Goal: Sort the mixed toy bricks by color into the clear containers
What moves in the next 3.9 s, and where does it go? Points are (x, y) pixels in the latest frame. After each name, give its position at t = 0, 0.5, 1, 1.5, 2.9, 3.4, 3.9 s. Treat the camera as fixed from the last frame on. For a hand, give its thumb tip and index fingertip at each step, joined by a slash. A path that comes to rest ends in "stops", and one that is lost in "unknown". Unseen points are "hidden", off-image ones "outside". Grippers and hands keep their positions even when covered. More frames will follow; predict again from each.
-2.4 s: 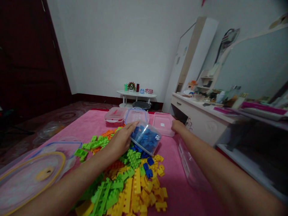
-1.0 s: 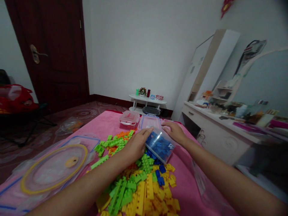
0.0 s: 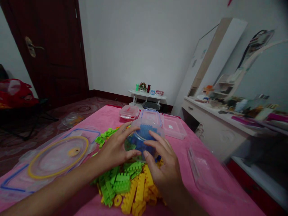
round clear container: (145, 137) (142, 142) (143, 139) (151, 133) hidden (102, 114) (101, 114)
left hand: (139, 151)/(139, 128) (131, 157)/(132, 139) (129, 155)/(132, 138) (130, 152)/(143, 138) unknown
right hand: (147, 153)/(144, 144) (141, 156)/(155, 130) (140, 159)/(155, 132) (150, 155)/(165, 127) (135, 117)/(134, 113) (127, 120)/(127, 113) (128, 112)/(129, 112)

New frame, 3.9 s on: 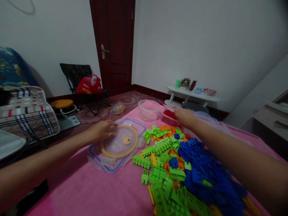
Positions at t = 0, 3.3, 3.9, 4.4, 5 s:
small clear rectangular container: (171, 116) (171, 116) (171, 116) (178, 116) (221, 107)
red-rimmed clear lid: (173, 109) (115, 121) (125, 136) stops
round yellow-rimmed lid: (119, 140) (95, 132) (115, 146) stops
medium blue-rimmed clear lid: (205, 119) (119, 142) (119, 148) hidden hidden
left hand: (115, 133)/(118, 126) (101, 119)/(102, 118) (139, 117)/(140, 111) (171, 119)/(169, 119) (193, 117)/(187, 118)
right hand: (179, 114)/(178, 113) (70, 192)/(93, 157) (241, 183)/(225, 169) unknown

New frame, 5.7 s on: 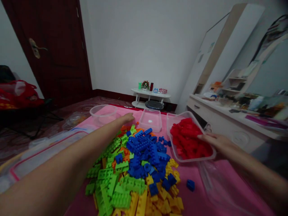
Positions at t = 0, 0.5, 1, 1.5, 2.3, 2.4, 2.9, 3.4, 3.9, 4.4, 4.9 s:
round clear container: (104, 114) (104, 114) (104, 114) (104, 114) (104, 114) (104, 114) (105, 116) (112, 119) stops
small clear rectangular container: (189, 137) (178, 143) (187, 140) (167, 111) (133, 116) stops
clear plastic container: (223, 186) (223, 186) (223, 186) (223, 186) (223, 186) (223, 186) (223, 186) (223, 186) (223, 186) (235, 193) (225, 184)
left hand: (137, 117)/(136, 115) (132, 128)/(138, 130) (135, 126)/(141, 125) (154, 118)/(156, 113) (127, 116)/(127, 114) (127, 116)/(126, 115) (120, 111)/(118, 108) (121, 118)/(119, 121) (126, 117)/(125, 115) (168, 194)/(170, 159) (175, 184)/(176, 158)
right hand: (200, 134)/(194, 138) (184, 153)/(189, 139) (195, 155)/(198, 134) (181, 118)/(176, 114) (167, 124)/(162, 124) (168, 124)/(162, 124) (163, 127)/(158, 126) (158, 131)/(153, 132) (170, 126)/(169, 125) (221, 181)/(214, 164) (227, 210)/(220, 213)

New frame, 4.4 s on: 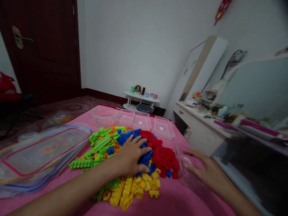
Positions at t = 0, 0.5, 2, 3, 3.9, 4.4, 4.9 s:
clear plastic container: (189, 165) (186, 162) hidden hidden hidden hidden (179, 153)
left hand: (149, 173)/(153, 149) (155, 166)/(157, 148) (129, 157)/(133, 145) (128, 157)/(133, 144) (129, 160)/(133, 144) (128, 159)/(133, 143) (128, 157)/(134, 146)
right hand: (186, 162)/(184, 153) (187, 181)/(184, 186) (150, 127)/(151, 124) (153, 132)/(151, 127) (127, 122)/(125, 120) (113, 121)/(112, 122) (137, 125)/(136, 118)

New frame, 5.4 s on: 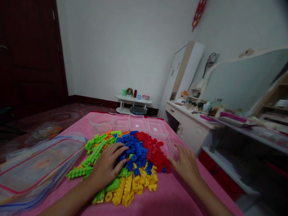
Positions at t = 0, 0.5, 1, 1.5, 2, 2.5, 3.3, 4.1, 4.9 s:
left hand: (125, 160)/(129, 149) (125, 159)/(129, 149) (116, 145)/(111, 137) (107, 134)/(109, 130) (107, 143)/(107, 136) (106, 136)/(107, 134) outside/(84, 175) (138, 175)/(136, 146) (112, 134)/(111, 134)
right hand: (170, 155)/(174, 145) (171, 154)/(167, 149) (149, 150)/(153, 142) (108, 146)/(115, 133) (142, 135)/(147, 135) (117, 137)/(119, 134) (150, 189)/(152, 161) (140, 154)/(142, 137) (112, 140)/(115, 129)

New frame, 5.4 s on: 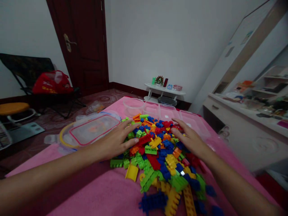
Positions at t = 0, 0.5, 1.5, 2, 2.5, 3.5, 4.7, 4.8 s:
pile of colorful toy bricks: (160, 156) (157, 155) (157, 154) (154, 153) (158, 155) (149, 149) (156, 150) (157, 150)
left hand: (138, 139)/(140, 125) (135, 145)/(132, 127) (131, 148)/(132, 131) (131, 169)/(131, 137) (153, 164)/(151, 134) (114, 131)/(114, 125) (98, 193)/(104, 159) (96, 204)/(106, 161)

